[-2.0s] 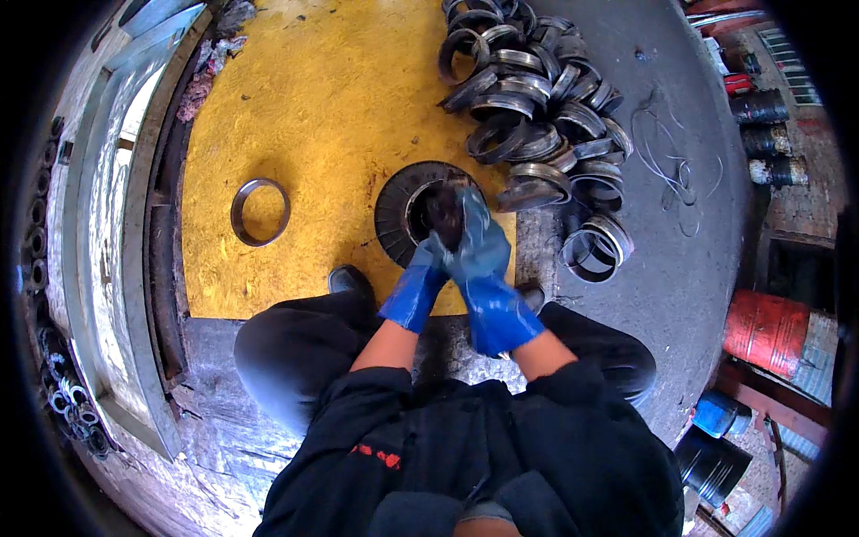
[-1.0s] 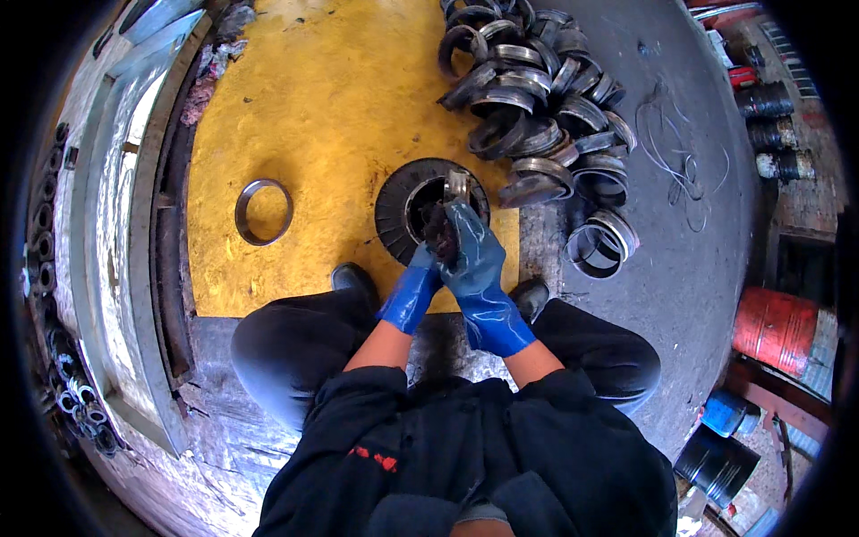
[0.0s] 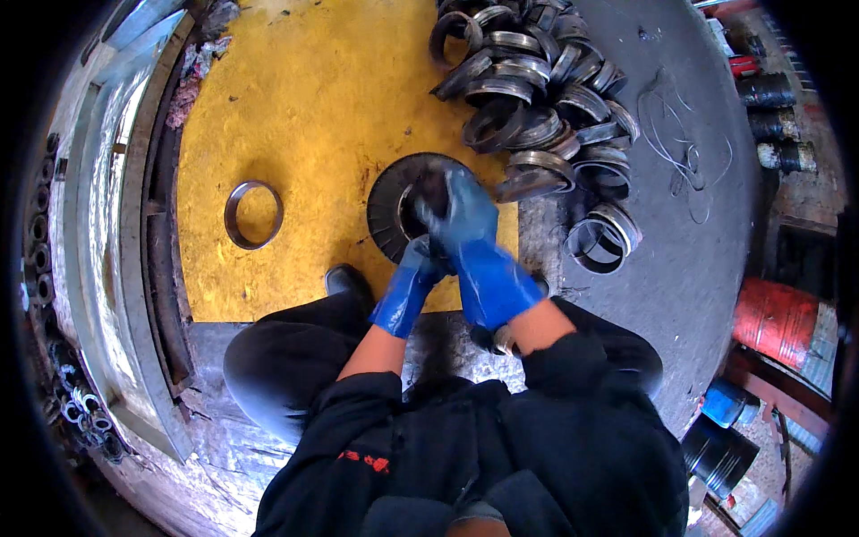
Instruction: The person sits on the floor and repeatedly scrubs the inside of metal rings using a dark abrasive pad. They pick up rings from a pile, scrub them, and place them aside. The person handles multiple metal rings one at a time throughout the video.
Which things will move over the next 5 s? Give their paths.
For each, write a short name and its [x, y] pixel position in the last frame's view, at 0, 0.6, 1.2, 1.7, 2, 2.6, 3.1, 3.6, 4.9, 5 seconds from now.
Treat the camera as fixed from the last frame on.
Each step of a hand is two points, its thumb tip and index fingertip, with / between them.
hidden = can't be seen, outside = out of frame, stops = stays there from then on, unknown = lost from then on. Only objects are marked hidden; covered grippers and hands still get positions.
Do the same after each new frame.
dark abrasive pad: [432, 192] [445, 201] [446, 140] [597, 180] [616, 219] [616, 202] [559, 204] [502, 164] [485, 230] [475, 242]
shiny metal ring: [443, 231] [439, 229] [424, 207] [420, 185] [401, 182] [244, 159] [227, 262] stops
dark metal ring: [526, 187] [526, 187] [526, 187] [526, 187] [526, 187] [526, 187] [526, 187] [526, 187] [497, 173] [469, 177]
left hand: [445, 246]/[455, 230] [441, 236]/[449, 231] [431, 239]/[432, 228] [435, 219]/[425, 204] [425, 178]/[429, 176] [236, 137]/[246, 130] [482, 184]/[535, 183] [469, 141]/[489, 145] [436, 158]/[426, 145] [447, 171]/[444, 156]
right hand: [428, 203]/[443, 170] [433, 209]/[453, 176] [438, 152]/[437, 150] [604, 175]/[594, 163] [627, 189]/[622, 175] [591, 161]/[589, 144] [545, 225]/[552, 196] [488, 157]/[486, 155] [463, 223]/[464, 203] [452, 213]/[455, 198]

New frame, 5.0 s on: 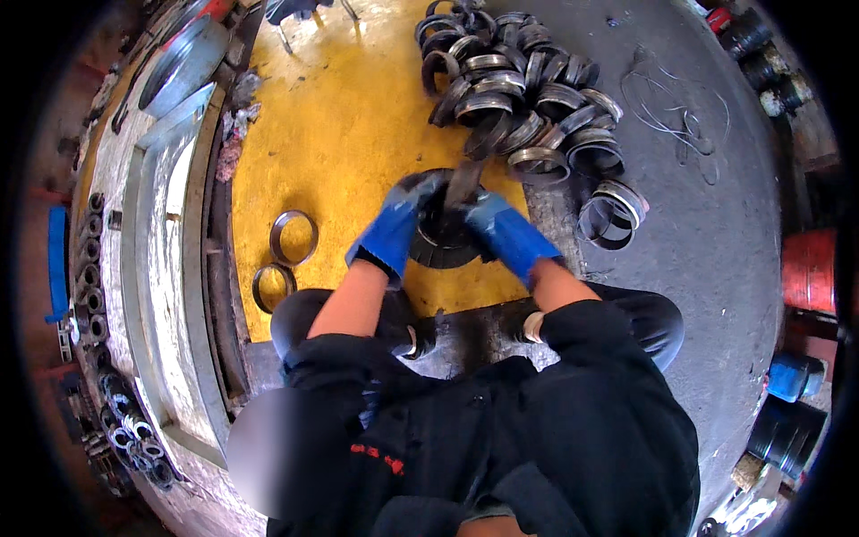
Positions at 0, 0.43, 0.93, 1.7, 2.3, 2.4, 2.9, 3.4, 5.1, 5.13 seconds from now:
dark abrasive pad: [476, 235] [505, 238] [450, 205] [447, 208] [438, 235] [434, 210] [429, 235] [464, 179] [439, 211] [444, 211]
dark metal ring: [463, 185] [448, 213] [445, 230] [440, 209] [442, 208] [442, 213] [443, 209] [439, 209] stops
left hand: [429, 175]/[432, 169] [428, 193]/[426, 189] [435, 190]/[429, 182] [419, 195]/[419, 187] [420, 186]/[422, 180] [423, 185]/[425, 178] [417, 184]/[424, 181] [423, 186]/[438, 187] [421, 195]/[425, 192] [422, 196]/[426, 193]
right hand: [449, 213]/[455, 204] [498, 215]/[487, 223] [448, 208]/[437, 201] [440, 215]/[434, 203] [445, 248]/[432, 232] [442, 226]/[433, 212] [428, 241]/[419, 234] [457, 178]/[464, 171] [442, 214]/[437, 203] [452, 212]/[448, 201]

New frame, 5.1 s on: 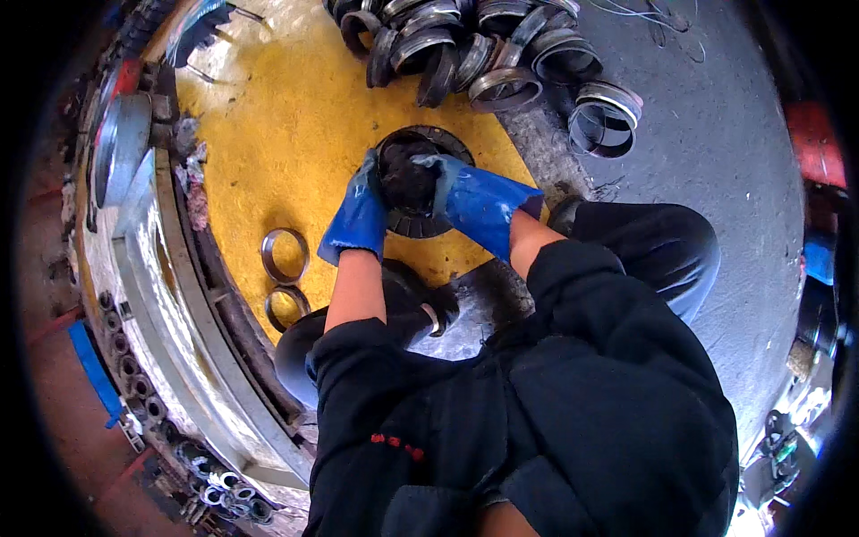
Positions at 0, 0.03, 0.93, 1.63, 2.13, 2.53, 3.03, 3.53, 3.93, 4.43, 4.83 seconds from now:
dark abrasive pad: [409, 175] [414, 173] [469, 156] [406, 172] [416, 109] [406, 160] [414, 116] [410, 166] [393, 118] [400, 150] [402, 120]
dark metal ring: [407, 181] [409, 179] [423, 163] [429, 180] [432, 158] [448, 178] [430, 158] [436, 193] [425, 172] [430, 191] [430, 171]
left hand: [385, 164]/[391, 157] [386, 164]/[392, 158] [390, 153]/[407, 152] [424, 170]/[436, 160] [467, 173]/[469, 163] [445, 171]/[456, 162] [474, 185]/[471, 172] [454, 197]/[454, 184] [470, 202]/[464, 191] [456, 202]/[462, 190] [473, 206]/[465, 193]
right hand: [413, 177]/[405, 166] [424, 172]/[416, 160] [465, 157]/[461, 142] [407, 174]/[400, 146] [410, 123]/[409, 110] [408, 178]/[401, 136] [408, 123]/[409, 119] [402, 172]/[402, 140] [394, 127]/[400, 123] [397, 161]/[397, 137] [400, 124]/[400, 121]

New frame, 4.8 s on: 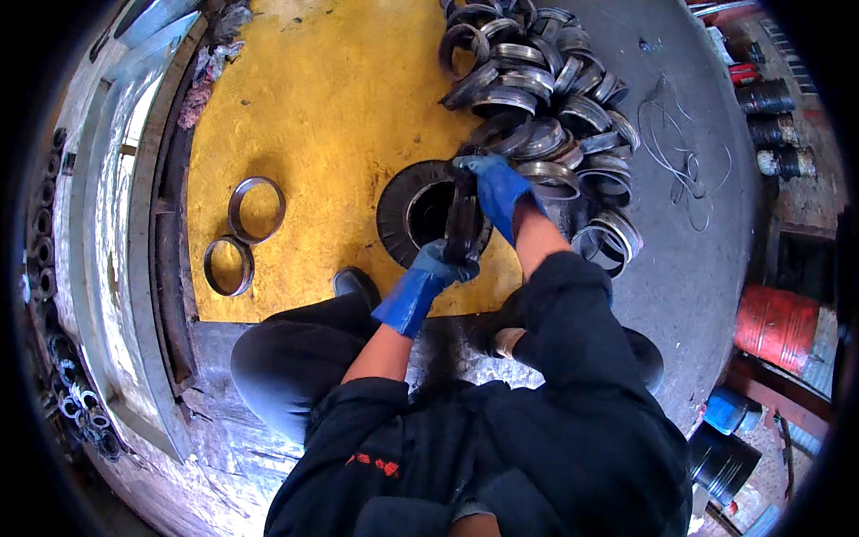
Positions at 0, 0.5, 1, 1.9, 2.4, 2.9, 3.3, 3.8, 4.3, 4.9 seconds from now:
dark abrasive pad: [464, 156] [466, 179] [478, 158] [447, 145] [525, 168] [645, 209] [666, 222] [608, 263] [594, 252] [572, 248]
dark metal ring: [463, 217] [453, 241] [458, 227] [437, 213] [472, 205] [274, 161] [233, 206] [211, 123] stops
grooved metal ring: [607, 242] [607, 242] [607, 242] [607, 242] [607, 242] [607, 242] [607, 242] [607, 242] [599, 241] [564, 237]
left hand: [477, 265]/[473, 249] [470, 270]/[470, 256] [465, 261]/[463, 243] [445, 234]/[451, 230] [495, 239]/[495, 223] [272, 172]/[277, 169] [180, 160]/[194, 144] [427, 179]/[421, 155] [394, 196]/[393, 178] [422, 179]/[416, 157]
right hand: [463, 159]/[460, 154] [452, 188]/[463, 171] [457, 170]/[465, 159] [439, 156]/[442, 156] [519, 155]/[505, 154] [648, 191]/[643, 186] [668, 225]/[667, 223] [615, 261]/[616, 264] [589, 257]/[590, 261] [561, 234]/[557, 229]

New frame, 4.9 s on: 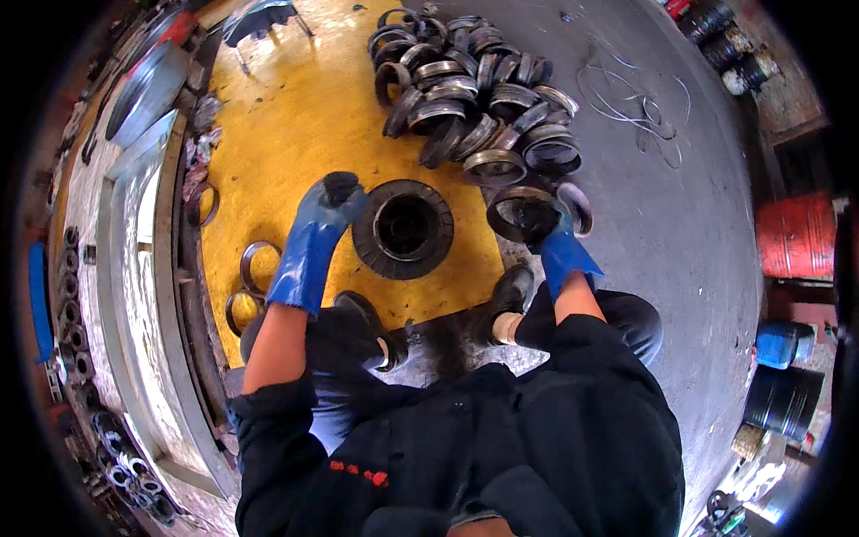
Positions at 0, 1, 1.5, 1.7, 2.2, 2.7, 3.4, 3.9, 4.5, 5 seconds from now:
dark abrasive pad: [537, 223] [479, 227] [414, 213] [392, 248] [410, 206] [393, 256] [390, 241] [383, 192] [413, 218] [412, 201]
grooved metal ring: [521, 213] [414, 217] [408, 236] [403, 224] [398, 222] [399, 224] [395, 220] [379, 221] [389, 224] [390, 226]
left hand: [359, 193]/[354, 180] [404, 204]/[384, 188] [394, 202]/[389, 194] [380, 207]/[379, 202] [374, 200]/[376, 196] [376, 197]/[380, 190] [374, 198]/[376, 192] [367, 207]/[380, 203] [364, 207]/[374, 205] [366, 212]/[371, 209]
right hand: [520, 212]/[518, 211] [467, 207]/[455, 209] [410, 212]/[402, 203] [394, 250]/[392, 247] [410, 203]/[398, 202] [393, 249]/[388, 241] [389, 245]/[378, 243] [389, 194]/[390, 190] [418, 226]/[416, 198] [421, 207]/[425, 190]

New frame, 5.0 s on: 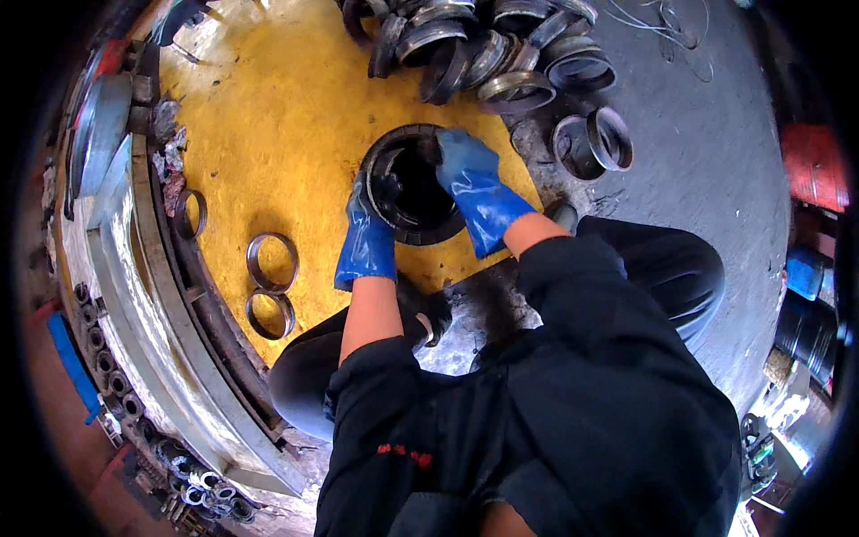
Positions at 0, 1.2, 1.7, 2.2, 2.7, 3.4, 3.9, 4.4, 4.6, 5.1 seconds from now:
dark abrasive pad: [429, 150] [488, 124] [467, 173] [424, 192] [408, 118] [421, 114] [413, 158] [391, 155] [400, 114] [393, 207]
grooved metal ring: [408, 181] [442, 185] [428, 174] [448, 193] [448, 172] [453, 170] [446, 202] [431, 206] [436, 181] [423, 168]
left hand: [377, 172]/[382, 165] [414, 184]/[417, 171] [417, 134]/[434, 132] [451, 178]/[454, 166] [470, 190]/[471, 180] [495, 200]/[486, 185] [457, 209]/[454, 196] [457, 222]/[450, 207] [460, 216]/[453, 201] [423, 201]/[428, 185]
right hand: [443, 155]/[443, 134] [481, 125]/[473, 121] [469, 168]/[463, 152] [441, 204]/[434, 159] [402, 131]/[416, 121] [410, 130]/[416, 121] [407, 173]/[414, 139] [383, 171]/[399, 137] [388, 128]/[398, 131] [404, 225]/[393, 175]

